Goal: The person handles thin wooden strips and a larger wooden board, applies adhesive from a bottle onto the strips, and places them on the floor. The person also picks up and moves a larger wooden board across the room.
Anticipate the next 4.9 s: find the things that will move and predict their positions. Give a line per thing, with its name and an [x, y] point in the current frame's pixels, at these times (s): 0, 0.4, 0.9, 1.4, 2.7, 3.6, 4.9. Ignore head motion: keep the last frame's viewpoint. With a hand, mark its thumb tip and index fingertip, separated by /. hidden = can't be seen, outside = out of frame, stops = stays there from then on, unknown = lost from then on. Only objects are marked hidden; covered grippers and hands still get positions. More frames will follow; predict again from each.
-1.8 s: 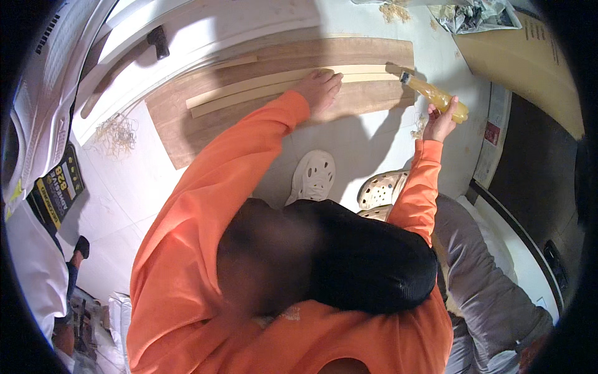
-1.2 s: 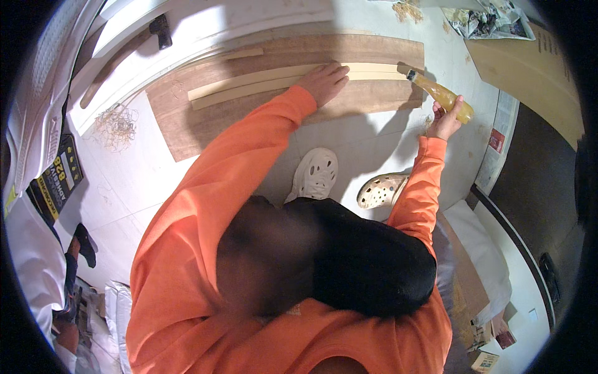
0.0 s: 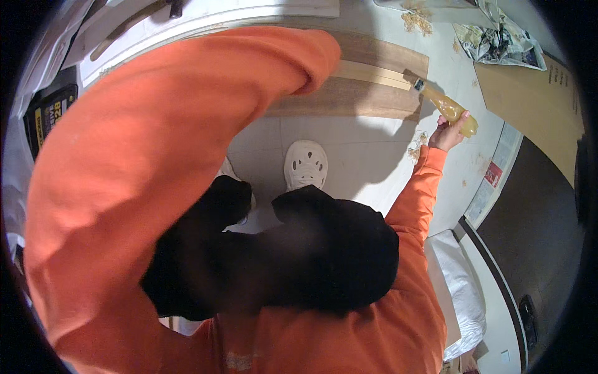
clear plastic bottle of amber adhesive: [448, 108] [459, 113] [442, 106] [441, 105] [434, 92] [437, 98] [443, 104]
left hand: [306, 73]/[318, 68] [286, 73]/[287, 50] [289, 79]/[292, 55] [290, 83]/[292, 59] [316, 82]/[322, 59] [343, 79]/[344, 64] [343, 79]/[344, 64]
right hand: [468, 113]/[459, 111] [483, 120]/[471, 115] [463, 106]/[454, 105] [460, 104]/[451, 103] [437, 80]/[437, 89] [435, 85]/[436, 94] [448, 94]/[446, 101]

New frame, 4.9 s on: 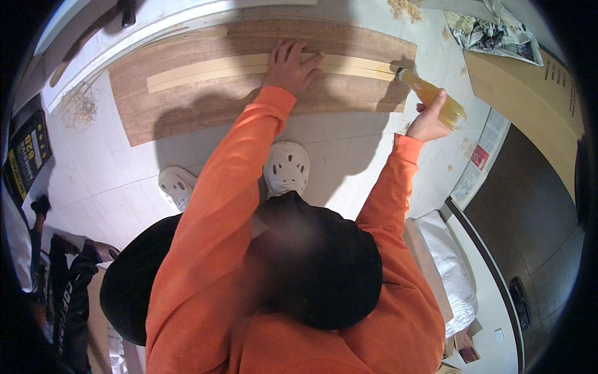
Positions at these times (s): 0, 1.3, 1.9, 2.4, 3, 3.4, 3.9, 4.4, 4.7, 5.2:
clear plastic bottle of amber adhesive: [433, 98] [419, 85] [403, 79] [394, 78] [415, 91] [407, 94] [416, 89] [416, 83] [413, 77] [365, 64]
thin pale wooden strip: [270, 59] [270, 59] [270, 59] [270, 59] [270, 59] [270, 59] [270, 59] [270, 59] [270, 59] [258, 60]
thin pale wooden strip: [267, 68] [267, 68] [267, 68] [267, 68] [267, 68] [267, 68] [267, 68] [267, 68] [267, 68] [255, 70]
left hand: [321, 73]/[323, 56] [320, 73]/[322, 56] [319, 73]/[322, 57] [321, 73]/[323, 56] [320, 73]/[323, 56] [320, 73]/[322, 57] [321, 73]/[322, 55] [321, 71]/[323, 54] [282, 69]/[283, 49] [254, 87]/[252, 62]
right hand: [439, 89]/[435, 95] [422, 72]/[427, 82] [398, 66]/[407, 74] [393, 66]/[400, 73] [410, 76]/[415, 85] [399, 82]/[409, 89] [410, 76]/[416, 84] [411, 68]/[420, 77] [411, 64]/[419, 74] [363, 54]/[376, 59]

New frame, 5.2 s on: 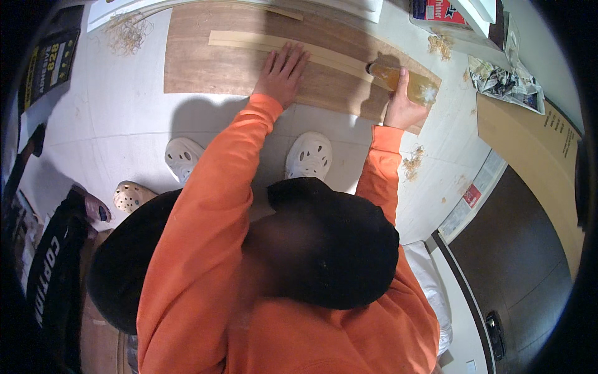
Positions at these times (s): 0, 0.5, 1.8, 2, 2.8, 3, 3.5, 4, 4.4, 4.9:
clear plastic bottle of amber adhesive: [404, 82] [424, 95] [418, 100] [393, 91] [399, 93] [421, 101] [423, 95] [402, 82] [407, 87] [387, 73]
left hand: [302, 76]/[308, 53] [307, 83]/[315, 53] [298, 65]/[316, 53] [298, 64]/[317, 52] [296, 64]/[316, 53] [297, 64]/[314, 53] [293, 62]/[312, 52] [300, 60]/[312, 52] [270, 59]/[286, 37] unknown
right hand: [405, 73]/[412, 81] [425, 82]/[427, 91] [416, 87]/[420, 95] [393, 82]/[403, 89] [403, 83]/[414, 90] [417, 86]/[424, 97] [420, 80]/[426, 90] [395, 66]/[406, 79] [403, 73]/[413, 85] [380, 58]/[395, 69]

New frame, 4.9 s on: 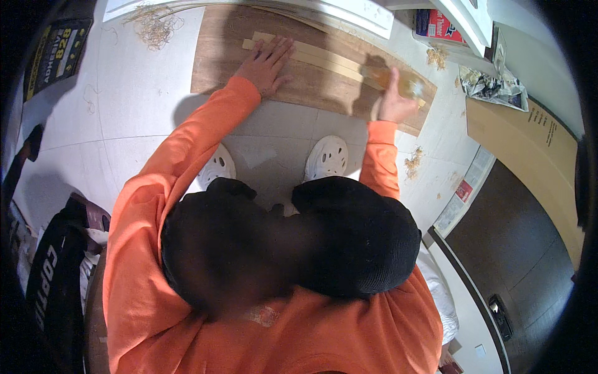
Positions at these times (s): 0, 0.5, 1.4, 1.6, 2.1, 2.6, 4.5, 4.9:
clear plastic bottle of amber adhesive: [397, 83] [409, 96] [401, 94] [385, 89] [365, 59] [351, 53] [388, 87] [358, 64]
right hand: [393, 70]/[403, 80] [406, 81]/[412, 89] [395, 81]/[403, 89] [385, 78]/[391, 85] [364, 51]/[376, 57] [347, 46]/[367, 51] [378, 69]/[393, 77] [348, 57]/[370, 60]

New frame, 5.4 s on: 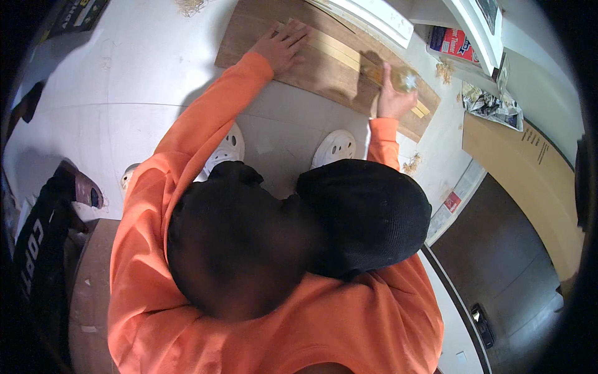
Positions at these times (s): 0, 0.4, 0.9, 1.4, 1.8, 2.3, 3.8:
clear plastic bottle of amber adhesive: [392, 77] [388, 78] [368, 59] [359, 56] [335, 36] [325, 32] [374, 60]
thin pale wooden strip: [353, 55] [353, 55] [353, 55] [353, 55] [353, 55] [353, 55] [295, 33]
thin pale wooden strip: [349, 62] [349, 62] [349, 62] [349, 62] [349, 62] [349, 62] [283, 40]
left hand: [300, 58]/[308, 34] [301, 58]/[308, 34] [269, 40]/[288, 21] [274, 40]/[290, 25] [290, 23]/[296, 20] [290, 21]/[299, 20] [283, 28]/[292, 24]
right hand: [379, 60]/[397, 68] [377, 66]/[392, 72] [351, 51]/[373, 52] [342, 48]/[362, 46] [315, 37]/[338, 26] [298, 31]/[320, 18] [358, 43]/[376, 48]

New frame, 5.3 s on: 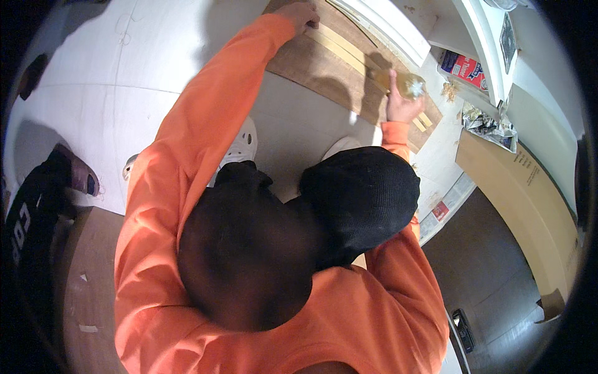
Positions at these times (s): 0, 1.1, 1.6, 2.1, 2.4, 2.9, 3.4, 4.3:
clear plastic bottle of amber adhesive: [399, 82] [401, 91] [404, 97] [364, 50] [359, 40] [358, 42] [351, 25] [348, 21]
thin pale wooden strip: [363, 58] [376, 68] [375, 68] [324, 31] [318, 26] [338, 47] stops
thin pale wooden strip: [359, 66] [371, 75] [370, 76] [320, 40] [313, 35] [336, 55] stops
left hand: [305, 29]/[311, 25] [297, 25]/[306, 22] [298, 24]/[306, 20] [307, 25]/[309, 9] [309, 22]/[308, 10] [296, 37]/[310, 26] [293, 40]/[309, 29] [293, 41]/[310, 28]
right hand: [388, 68]/[406, 73] [397, 77]/[408, 87] [396, 84]/[411, 93] [349, 41]/[372, 44] [331, 33]/[358, 28] [341, 37]/[363, 34] [333, 22]/[358, 19] [323, 15]/[352, 14]

